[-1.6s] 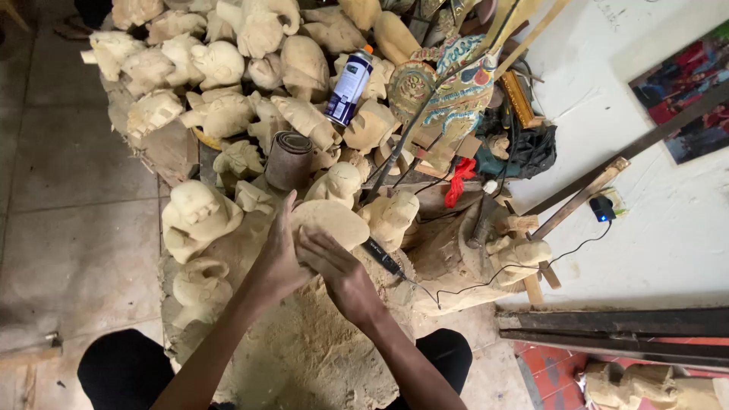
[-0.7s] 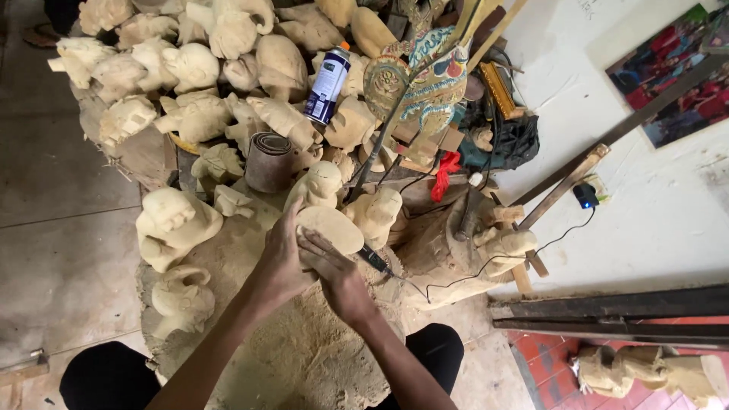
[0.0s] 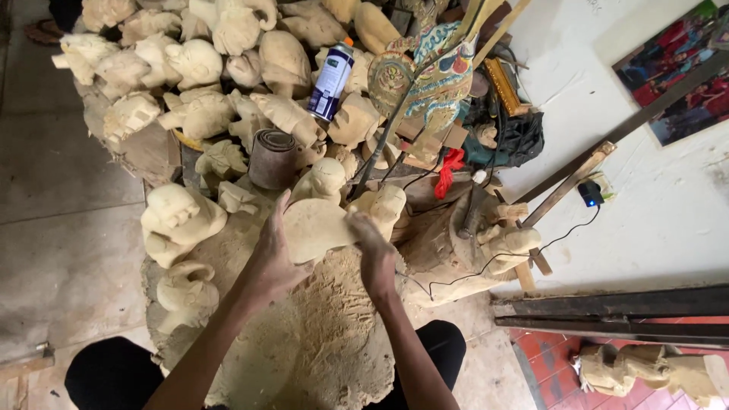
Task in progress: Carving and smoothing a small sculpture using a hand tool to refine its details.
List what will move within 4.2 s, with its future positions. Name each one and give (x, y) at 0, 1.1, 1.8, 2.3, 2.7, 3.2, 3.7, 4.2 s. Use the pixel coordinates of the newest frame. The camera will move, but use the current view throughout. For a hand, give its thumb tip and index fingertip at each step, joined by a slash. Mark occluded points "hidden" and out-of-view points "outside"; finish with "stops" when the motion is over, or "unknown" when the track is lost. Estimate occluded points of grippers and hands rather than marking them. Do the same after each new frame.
pale carved wooden figurine: (316, 231) (323, 225) (315, 232) (315, 231) (319, 238) (317, 243) (324, 251) (329, 262)
small piece of sandpaper: (352, 215) (296, 223) (349, 219) (353, 216) hidden hidden hidden hidden
left hand: (308, 267)/(289, 185) (313, 267)/(287, 190) (311, 265)/(288, 193) (309, 266)/(286, 189) (311, 276)/(301, 199) (301, 279)/(285, 221) (306, 272)/(298, 229) (290, 257)/(309, 235)
right hand: (353, 235)/(348, 218) (316, 254)/(291, 244) (355, 236)/(343, 227) (352, 234)/(343, 218) (351, 223)/(342, 206) (352, 231)/(351, 212) (368, 238)/(362, 221) (350, 236)/(339, 226)

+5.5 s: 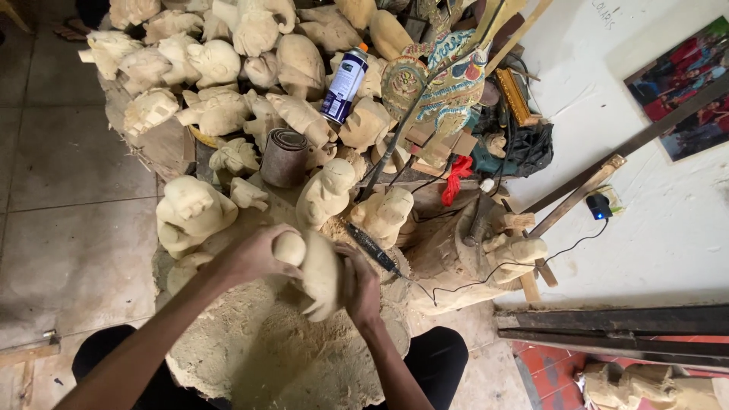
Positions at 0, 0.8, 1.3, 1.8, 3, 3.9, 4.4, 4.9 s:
pale carved wooden figurine: (312, 269) (309, 266) (305, 263) (311, 262) (314, 257) (321, 247) stops
left hand: (303, 279)/(298, 240) (303, 266)/(300, 239) (297, 262)/(293, 239) (298, 267)/(284, 252) (313, 282)/(300, 235) (309, 271)/(311, 238) (303, 266)/(304, 232) (302, 269)/(307, 230)
right hand: (344, 261)/(333, 252) (332, 264)/(324, 252) (325, 265)/(316, 249) (356, 249)/(347, 233) (320, 269)/(323, 252) (317, 264)/(312, 249) (328, 247)/(319, 234) (327, 254)/(319, 240)

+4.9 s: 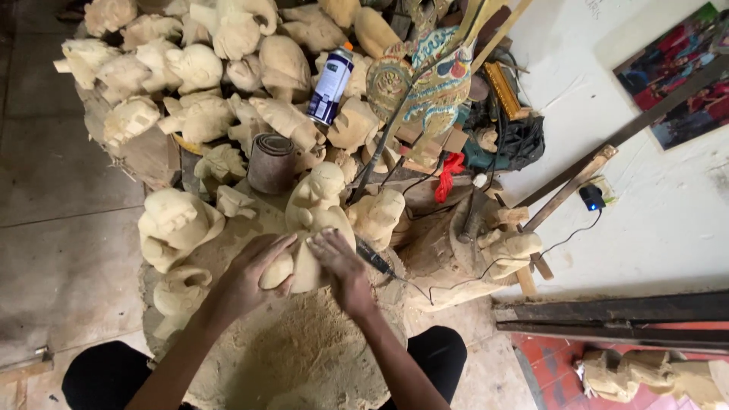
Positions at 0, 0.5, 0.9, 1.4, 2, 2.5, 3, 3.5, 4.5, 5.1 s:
small piece of sandpaper: (319, 236) (343, 217) hidden hidden hidden hidden hidden hidden hidden (343, 234)
left hand: (291, 277)/(294, 238) (296, 289)/(297, 227) (324, 281)/(310, 219) (323, 282)/(306, 224) (327, 274)/(302, 218) (326, 276)/(301, 219) (331, 273)/(297, 218) (328, 269)/(298, 215) (299, 286)/(304, 211) (300, 291)/(301, 216)
right hand: (316, 260)/(307, 247) (345, 236)/(338, 228) (322, 253)/(313, 243) (336, 238)/(330, 228) (333, 258)/(323, 247) (316, 250)/(310, 238) (328, 260)/(317, 240) (330, 253)/(322, 239) (311, 268)/(300, 261) (346, 249)/(338, 237)

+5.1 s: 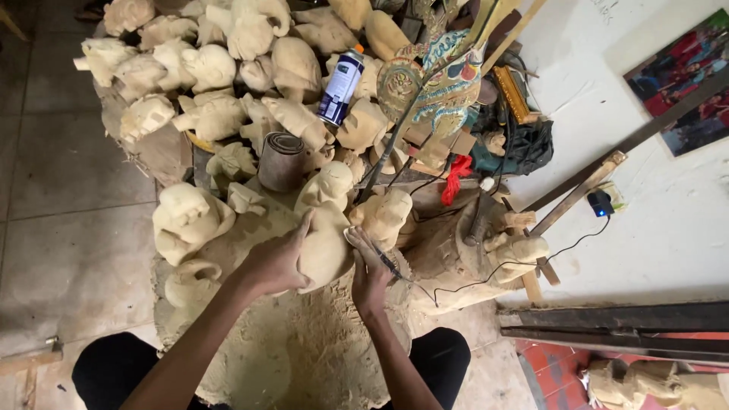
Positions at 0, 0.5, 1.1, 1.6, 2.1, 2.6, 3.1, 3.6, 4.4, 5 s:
pale carved wooden figurine: (320, 247) (319, 257) (320, 250) (325, 261) (315, 281) (322, 258) stops
small piece of sandpaper: (351, 233) (339, 235) (324, 238) (355, 227) (368, 232) (358, 230) (329, 244) (339, 240) (355, 233) hidden
left hand: (309, 288)/(310, 214) (319, 293)/(308, 238) (318, 291)/(311, 238) (313, 296)/(323, 251) (330, 297)/(316, 263) (340, 264)/(321, 231) (344, 273)/(346, 226) (342, 276)/(335, 232) (340, 272)/(334, 231) (346, 270)/(327, 233)
right hand: (354, 248)/(346, 236) (344, 244)/(337, 230) (331, 261)/(322, 250) (362, 242)/(353, 229) (378, 239)/(367, 228) (369, 233)/(356, 226) (331, 255)/(326, 243) (333, 251)/(325, 244) (358, 238)/(351, 227) (354, 242)/(345, 233)

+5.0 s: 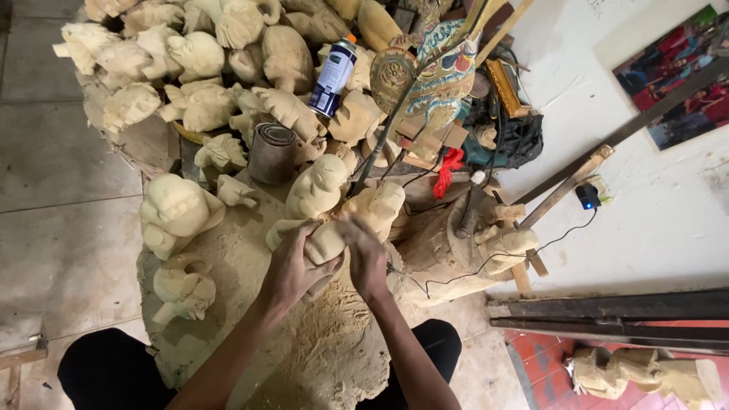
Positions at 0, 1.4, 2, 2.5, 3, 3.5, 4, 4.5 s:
pale carved wooden figurine: (319, 251) (314, 250) (315, 250) (325, 277) (332, 248) (329, 253) (319, 249) (313, 252)
small piece of sandpaper: hidden hidden hidden (355, 220) (352, 218) (353, 228) (327, 229) (327, 229)
left hand: (339, 263)/(319, 225) (336, 265)/(310, 224) (330, 261)/(312, 225) (337, 285)/(338, 240) (337, 269)/(334, 215) (349, 259)/(324, 206) (339, 254)/(335, 217) (337, 257)/(335, 220)
right hand: (346, 235)/(338, 226) (323, 238)/(318, 230) (333, 230)/(324, 220) (365, 233)/(351, 224) (356, 235)/(344, 223) (368, 228)/(354, 217) (325, 243)/(316, 234) (317, 262)/(306, 251)

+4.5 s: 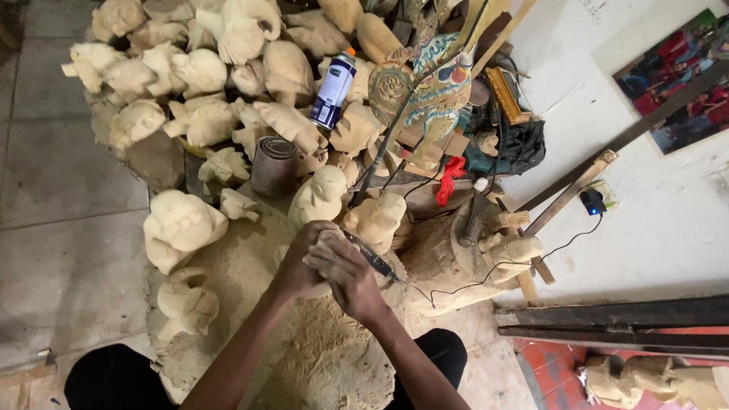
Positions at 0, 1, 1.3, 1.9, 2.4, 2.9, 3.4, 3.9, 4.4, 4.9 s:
small piece of sandpaper: (327, 239) (323, 245) (324, 245) (325, 243) (336, 247) (360, 231) (357, 244) (329, 232) (353, 217) (336, 220)
left hand: (338, 267)/(336, 230) (346, 266)/(344, 238) (347, 266)/(335, 229) (345, 268)/(342, 237) (346, 265)/(338, 231) (344, 265)/(329, 232) (336, 266)/(326, 223) (326, 251)/(314, 208) (342, 261)/(330, 203) (341, 260)/(326, 200)
right hand: (318, 273)/(307, 262) (322, 269)/(309, 262) (331, 270)/(319, 259) (330, 267)/(323, 256) (332, 263)/(323, 253) (364, 242)/(356, 229) (367, 245)/(361, 231) (329, 246)/(322, 235) (351, 233)/(346, 220) (334, 240)/(326, 230)

